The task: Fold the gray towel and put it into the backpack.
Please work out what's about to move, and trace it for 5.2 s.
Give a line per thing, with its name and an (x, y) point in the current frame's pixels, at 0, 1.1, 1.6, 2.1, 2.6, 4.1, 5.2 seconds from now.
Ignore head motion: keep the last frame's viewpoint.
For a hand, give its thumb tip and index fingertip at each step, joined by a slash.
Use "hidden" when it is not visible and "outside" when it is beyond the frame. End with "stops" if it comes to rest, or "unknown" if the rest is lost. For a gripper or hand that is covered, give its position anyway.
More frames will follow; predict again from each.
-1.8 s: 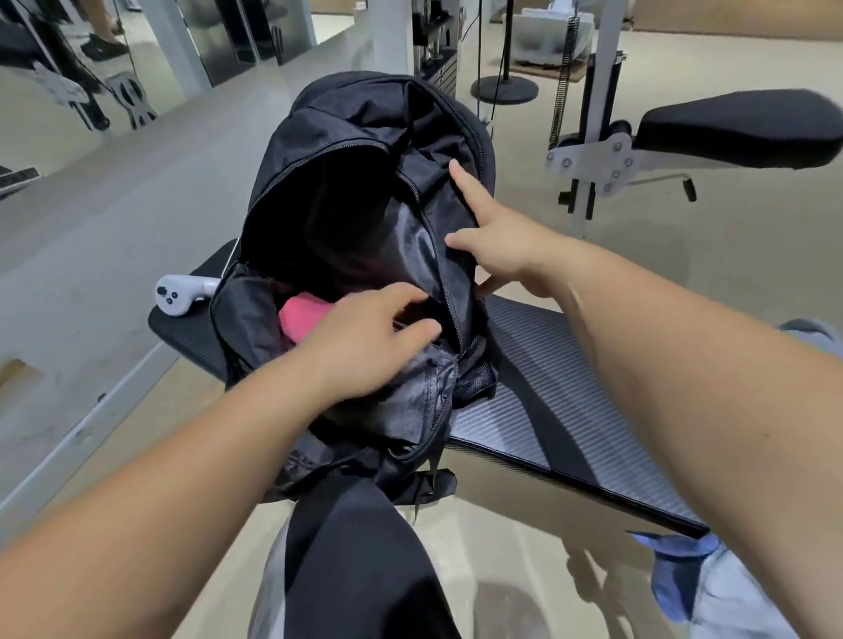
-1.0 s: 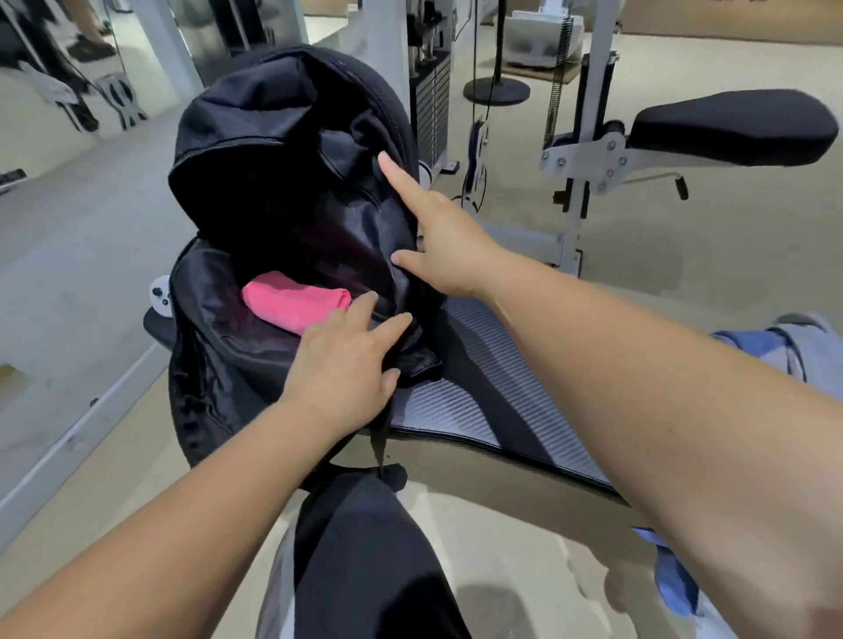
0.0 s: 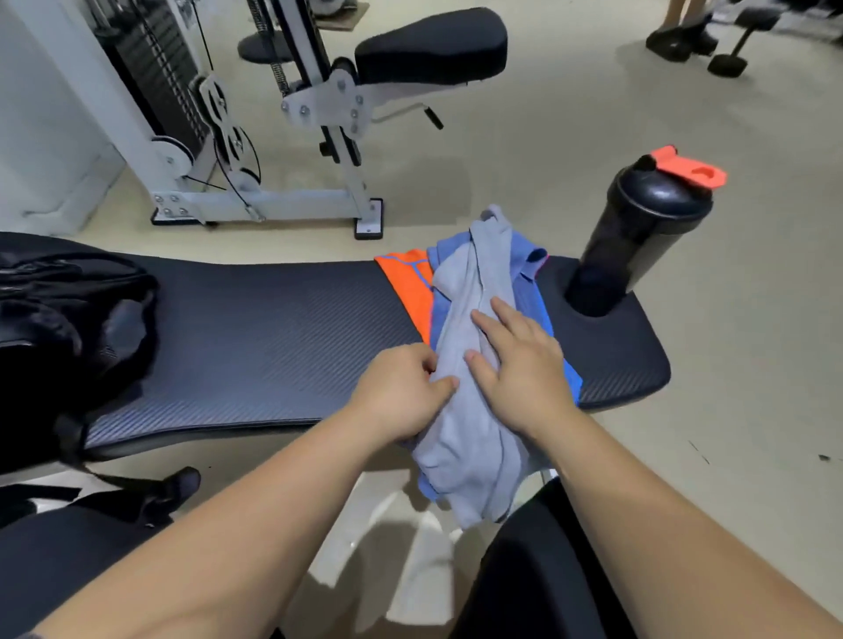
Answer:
gray towel: (472, 375) (437, 433) (224, 505) outside outside (398, 350) (377, 364)
left hand: (455, 377)/(437, 380) (384, 333)/(361, 301) (314, 296)/(321, 290) (119, 230)/(115, 244) (173, 382)/(159, 376) (370, 259)/(367, 245) (200, 347)/(193, 350)
right hand: (470, 353)/(475, 317) (425, 282)/(405, 240) (353, 314)/(365, 309) (441, 320)/(458, 314) (558, 394)/(590, 414) (419, 318)/(443, 272) (386, 367)/(400, 313)

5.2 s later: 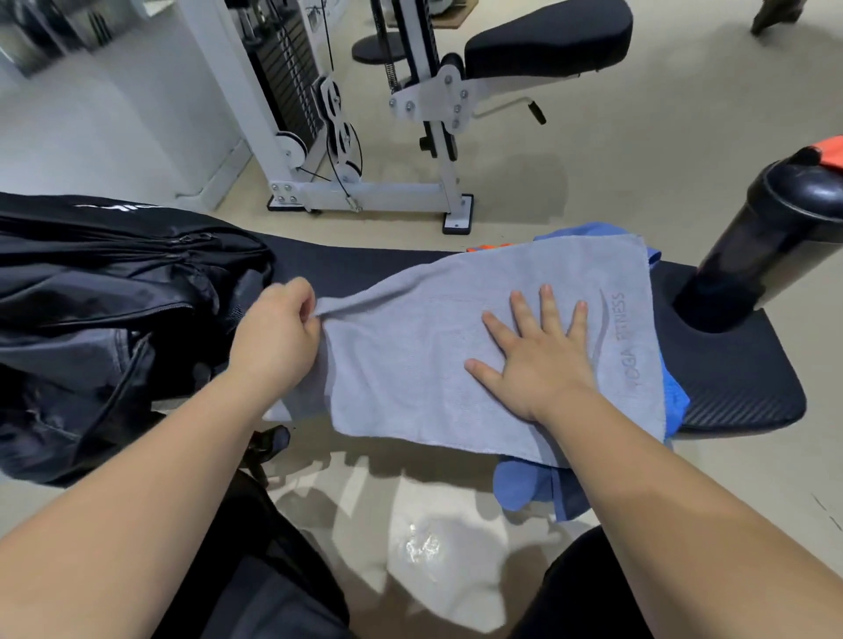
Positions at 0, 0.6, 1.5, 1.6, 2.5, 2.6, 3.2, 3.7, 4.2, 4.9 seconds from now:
gray towel: (468, 349) (466, 345) (463, 345) (463, 345) (464, 349) (467, 350) (471, 343) (420, 354) (333, 336) (502, 317)
left hand: (308, 316)/(303, 318) (306, 351)/(292, 358) (307, 336)/(306, 342) (302, 343)/(302, 353) (356, 307)/(348, 229) (341, 327)/(327, 266) (284, 352)/(282, 356) (272, 377)/(266, 373) (204, 304)/(202, 298) (567, 379)/(579, 336)
right hand: (470, 356)/(488, 306) (469, 356)/(487, 308) (468, 356)/(486, 308) (468, 356)/(486, 308) (469, 356)/(487, 307) (470, 357)/(487, 310) (356, 349)/(374, 329) (352, 246)/(351, 223) (292, 204)/(266, 182) (552, 202)/(535, 202)

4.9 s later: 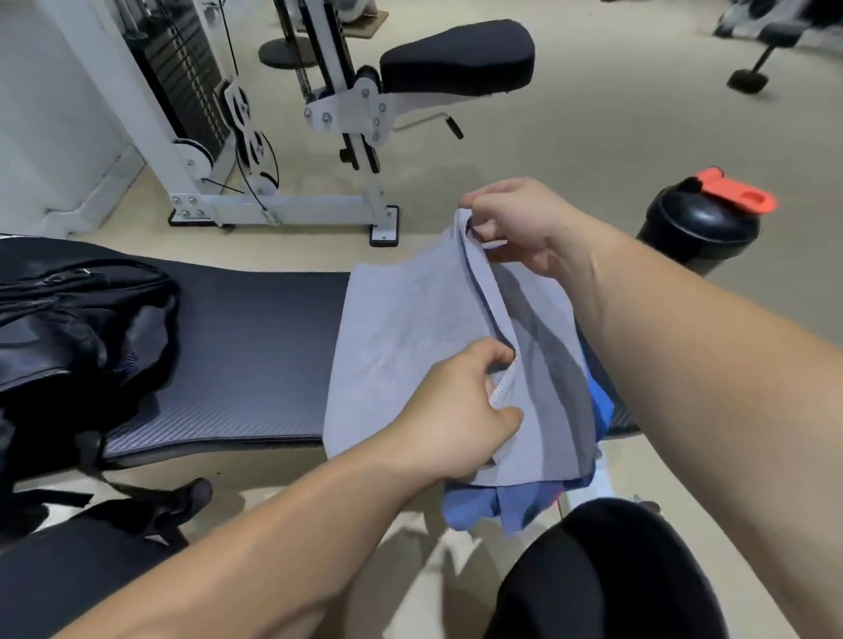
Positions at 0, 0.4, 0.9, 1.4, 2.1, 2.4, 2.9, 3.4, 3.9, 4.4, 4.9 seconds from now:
gray towel: (441, 343) (455, 359) (463, 367) (470, 349) (476, 353) (467, 367) (467, 354) (448, 345) (309, 363) (306, 364) (322, 381)
left hand: (510, 403)/(517, 358) (544, 441)/(546, 390) (537, 453)/(553, 396) (543, 433)/(568, 385) (506, 386)/(513, 386) (373, 390)/(359, 377) (384, 434)/(377, 403) (353, 416)/(356, 405) (187, 437)/(206, 406) (329, 418)/(315, 357) (336, 417)/(314, 398)
right hand: (481, 225)/(464, 223) (515, 278)/(507, 251) (515, 300)/(506, 286) (522, 258)/(520, 247) (516, 311)/(530, 267) (452, 362)/(456, 315) (347, 350)/(349, 317) (318, 314)/(355, 284) (177, 343)/(206, 299) (336, 385)/(357, 327) (354, 392)/(392, 370)

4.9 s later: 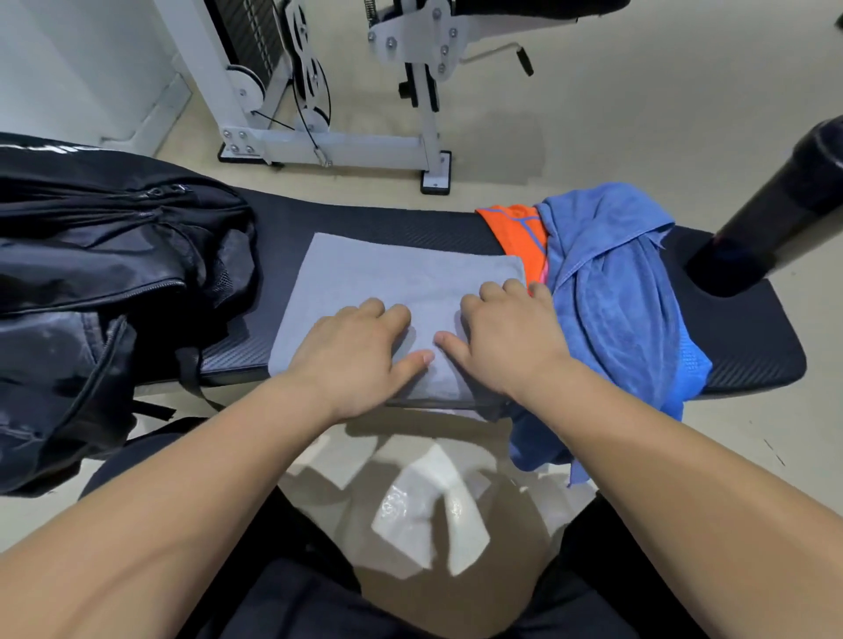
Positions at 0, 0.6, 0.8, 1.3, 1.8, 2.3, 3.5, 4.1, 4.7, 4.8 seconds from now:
gray towel: (408, 316) (410, 342) (408, 340) (403, 339) (407, 328) (415, 261) (407, 290) (414, 292) (406, 293) (397, 290)
left hand: (429, 351)/(399, 333) (357, 300)/(342, 293) (334, 296)/(323, 273) (317, 286)/(320, 266) (320, 247)/(311, 230) (295, 127)/(308, 123) (341, 295)/(332, 268) (327, 296)/(338, 256) (319, 298)/(323, 251) (311, 285)/(311, 236)
right hand: (440, 330)/(474, 313) (457, 287)/(453, 284) (467, 287)/(473, 279) (475, 280)/(484, 274) (505, 256)/(502, 252) (519, 152)/(497, 151) (419, 268)/(423, 235) (399, 297)/(426, 242) (385, 294)/(413, 241) (374, 297)/(401, 244)

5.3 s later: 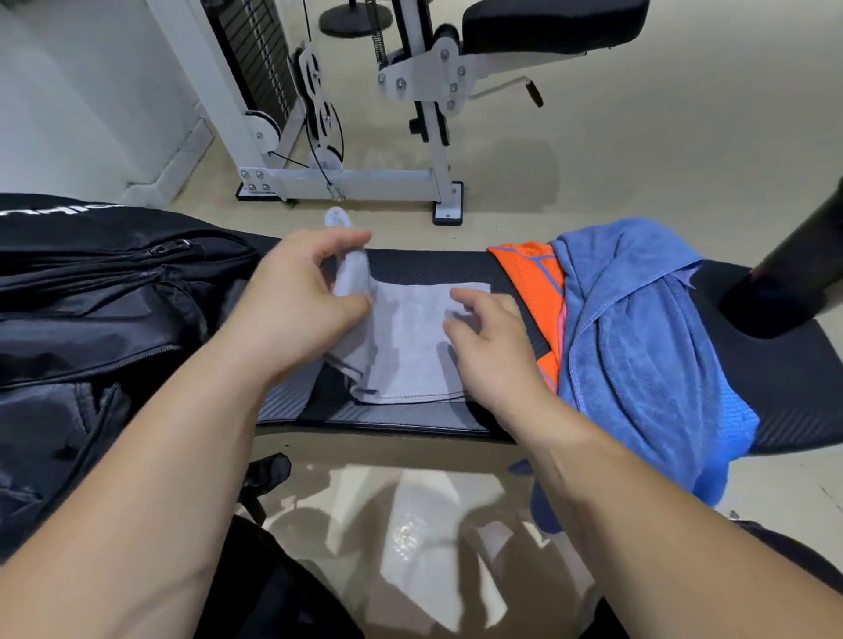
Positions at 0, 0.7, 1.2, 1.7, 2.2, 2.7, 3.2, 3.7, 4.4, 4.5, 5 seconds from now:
gray towel: (402, 332) (458, 341) (447, 340) (423, 358) (420, 383) (416, 371) (417, 358) (435, 374) (433, 383) (434, 391) (461, 427)
left hand: (362, 295)/(369, 230) (450, 313)/(462, 280) (495, 395)/(497, 324) (411, 358)/(381, 310) (418, 386)/(409, 298) (397, 352)/(373, 330) (394, 396)/(384, 336) (430, 351)/(422, 298) (425, 375)/(411, 319) (426, 389)/(419, 331) (463, 434)/(468, 332)
right hand: (453, 322)/(451, 291) (501, 335)/(483, 347) (513, 323)/(501, 310) (421, 404)/(438, 339) (437, 367)/(425, 288) (460, 378)/(467, 334) (457, 375)/(462, 318) (458, 415)/(451, 378) (445, 370)/(447, 325) (445, 385)/(444, 343) (478, 366)/(491, 317)

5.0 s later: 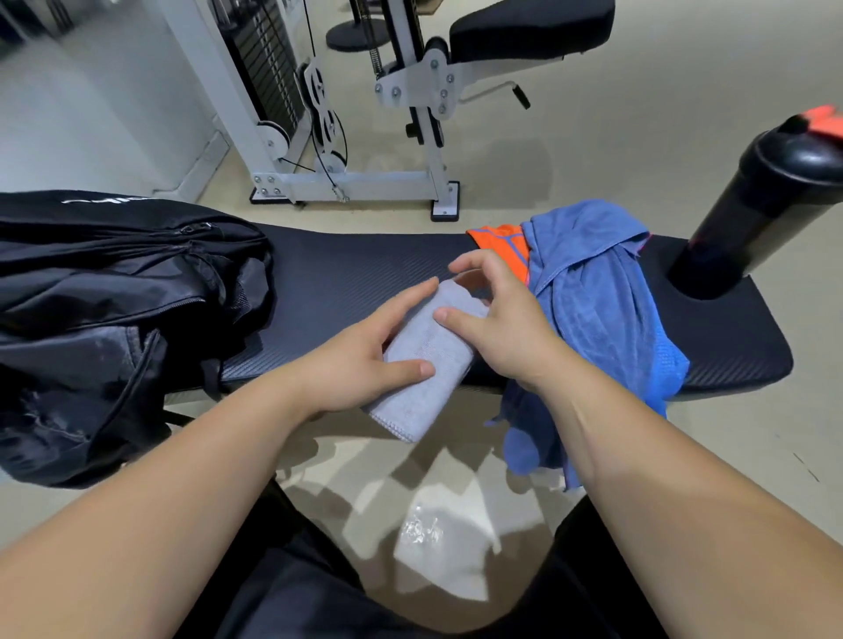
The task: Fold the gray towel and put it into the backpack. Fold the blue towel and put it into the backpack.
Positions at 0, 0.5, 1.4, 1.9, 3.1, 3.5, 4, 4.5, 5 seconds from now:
black backpack: (116, 319) (116, 319) (47, 229) (90, 227) (114, 241) (125, 242) (113, 244) (125, 307) (125, 307)
gray towel: (427, 360) (250, 351) (17, 357) outside (155, 286) (147, 285) (147, 289) (83, 293) hidden
left hand: (428, 365)/(432, 284) (254, 357)/(270, 309) (56, 359)/(35, 287) outside/(27, 313) (195, 302)/(204, 268) (185, 304)/(208, 276) (155, 276)/(181, 269) (308, 272)/(318, 273) (531, 338)/(515, 331)
right hand: (441, 311)/(450, 272) (288, 271)/(287, 254) (67, 132)/(66, 89) (86, 100)/(110, 86) (116, 140)/(124, 103) (130, 149)/(132, 107) (135, 171)/(112, 121) (343, 233)/(325, 206) (562, 340)/(572, 302)

